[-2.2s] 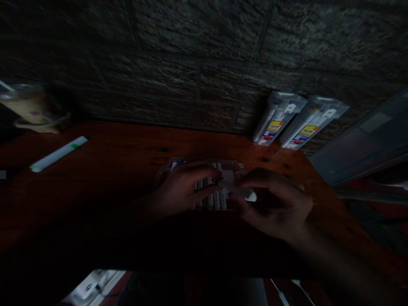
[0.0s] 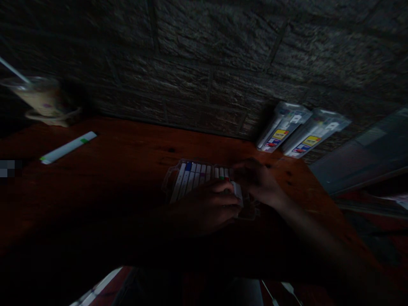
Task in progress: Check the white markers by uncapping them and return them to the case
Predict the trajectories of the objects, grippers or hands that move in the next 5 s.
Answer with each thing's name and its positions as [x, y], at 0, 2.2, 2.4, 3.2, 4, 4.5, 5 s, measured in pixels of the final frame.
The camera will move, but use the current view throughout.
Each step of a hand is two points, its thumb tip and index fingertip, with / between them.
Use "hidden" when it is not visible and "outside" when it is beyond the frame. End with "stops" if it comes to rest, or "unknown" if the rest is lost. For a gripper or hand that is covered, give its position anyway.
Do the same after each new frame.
white marker with green band: [71, 148] [74, 146] [96, 147] [231, 156] [229, 157] [232, 155] [234, 155]
left hand: [238, 218]/[242, 217] [104, 146]/[100, 138] unknown
right hand: [233, 175]/[231, 171] [242, 167]/[240, 166] [242, 166]/[239, 166] [244, 165]/[241, 163] [250, 161]/[248, 160] [252, 161]/[254, 160] unknown

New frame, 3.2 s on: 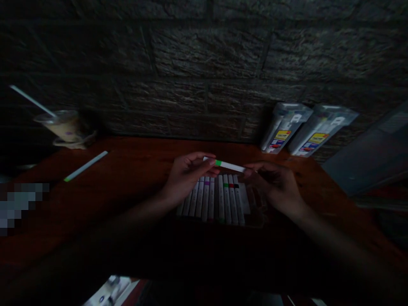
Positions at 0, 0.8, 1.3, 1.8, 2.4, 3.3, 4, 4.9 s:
white marker with green band: [227, 165] [220, 167] [227, 163] [230, 163] [235, 164] [235, 169] [232, 172] [232, 169]
left hand: [217, 161]/[216, 157] [212, 159]/[217, 160] [118, 165]/[111, 170] [88, 176]/[73, 184] [210, 148]/[214, 151] [219, 175]/[227, 162] [218, 172]/[227, 168] [218, 174]/[223, 163]
right hand: [245, 170]/[243, 168] [251, 166]/[250, 164] [254, 166]/[256, 164] unknown

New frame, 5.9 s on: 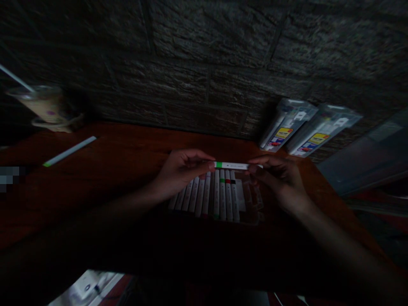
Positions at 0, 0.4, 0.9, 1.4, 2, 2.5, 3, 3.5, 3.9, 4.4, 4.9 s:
white marker with green band: [231, 165] [232, 171] [232, 184] [233, 187] [234, 180] [227, 170] [226, 166] [231, 162] [232, 160] [235, 161] [238, 169]
left hand: [216, 166]/[217, 162] [218, 171]/[218, 168] [224, 186]/[226, 183] [225, 191]/[233, 189] [225, 177]/[225, 177] [213, 162]/[216, 164] [212, 158]/[214, 160] [213, 157]/[219, 156] [209, 156]/[223, 153] [212, 158]/[224, 152] [219, 169]/[225, 164]
right hand: [249, 168]/[247, 165] [243, 175]/[241, 171] [233, 190]/[232, 185] [232, 193]/[233, 189] [236, 184]/[236, 180] [243, 177]/[242, 173] [253, 174]/[245, 165] [255, 165]/[251, 159] [258, 160]/[256, 161] [258, 159]/[256, 162] [246, 172]/[245, 170]

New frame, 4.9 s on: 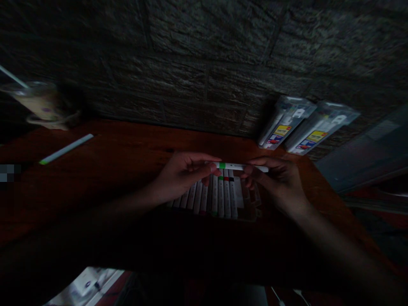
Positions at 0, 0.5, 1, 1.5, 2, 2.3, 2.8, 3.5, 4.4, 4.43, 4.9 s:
white marker with green band: [236, 167] [232, 178] [233, 182] [234, 174] [229, 163] [229, 161] [233, 159] [238, 159] [238, 167] [238, 168] [236, 175]
left hand: [217, 167]/[223, 162] [225, 181]/[225, 179] [230, 188]/[226, 184] [223, 174]/[223, 172] [215, 162]/[217, 161] [214, 159]/[216, 159] [211, 153]/[219, 151] [215, 164]/[229, 151] [217, 166]/[225, 161] [217, 167]/[225, 162] [223, 175]/[227, 171]
right hand: [244, 169]/[244, 167] [234, 183]/[235, 178] [231, 188]/[233, 182] [236, 178]/[236, 173] [249, 167]/[249, 163] [256, 164]/[253, 161] [263, 156]/[261, 161] [260, 153]/[264, 157] [245, 167]/[247, 165] [243, 169]/[246, 166] [235, 180]/[237, 173]

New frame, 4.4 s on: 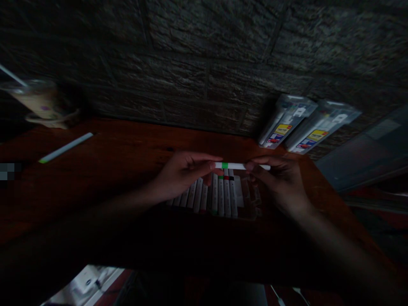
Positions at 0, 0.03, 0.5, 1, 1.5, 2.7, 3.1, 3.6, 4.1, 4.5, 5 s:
white marker with green band: [238, 166] [238, 167] [236, 174] [233, 183] [233, 182] [225, 163] [227, 159] [231, 159] [234, 159] [234, 158] [234, 165]
left hand: [217, 165]/[225, 160] [217, 166]/[225, 161] [223, 174]/[228, 170] [226, 186]/[227, 183] [228, 185]/[230, 183] [211, 154]/[216, 155] [210, 151]/[215, 153] [209, 153]/[221, 152] [210, 156]/[225, 150] [213, 154]/[223, 150] [218, 164]/[223, 160]
right hand: [245, 166]/[247, 164] [244, 168]/[246, 165] [236, 179]/[237, 172] [231, 190]/[231, 184] [232, 187]/[231, 183] [250, 169]/[247, 163] [254, 165]/[249, 158] [257, 155]/[255, 160] [258, 153]/[257, 160] [258, 153]/[257, 158] [246, 165]/[247, 166]

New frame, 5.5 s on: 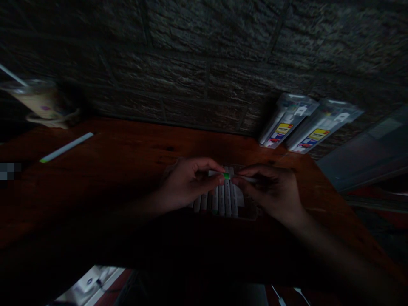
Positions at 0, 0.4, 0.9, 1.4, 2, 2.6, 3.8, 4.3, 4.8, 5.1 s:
white marker with green band: [233, 177] [233, 179] [233, 175] [231, 165] [229, 160] [235, 158] [237, 159] [237, 170] [232, 179] [232, 179]
left hand: [226, 178]/[225, 175] [228, 183]/[227, 180] [222, 174]/[227, 171] [216, 162]/[219, 161] [213, 157]/[217, 158] [212, 155]/[222, 153] [215, 160]/[223, 154] [222, 170]/[224, 166] [226, 181]/[224, 179] [225, 181]/[232, 179]
right hand: [234, 181]/[236, 178] [231, 185]/[233, 180] [234, 180]/[233, 175] [241, 172]/[241, 166] [255, 161]/[248, 170] [261, 152]/[258, 162] [259, 153]/[259, 159] [240, 172]/[240, 169] [231, 185]/[234, 181] [231, 184]/[233, 182]

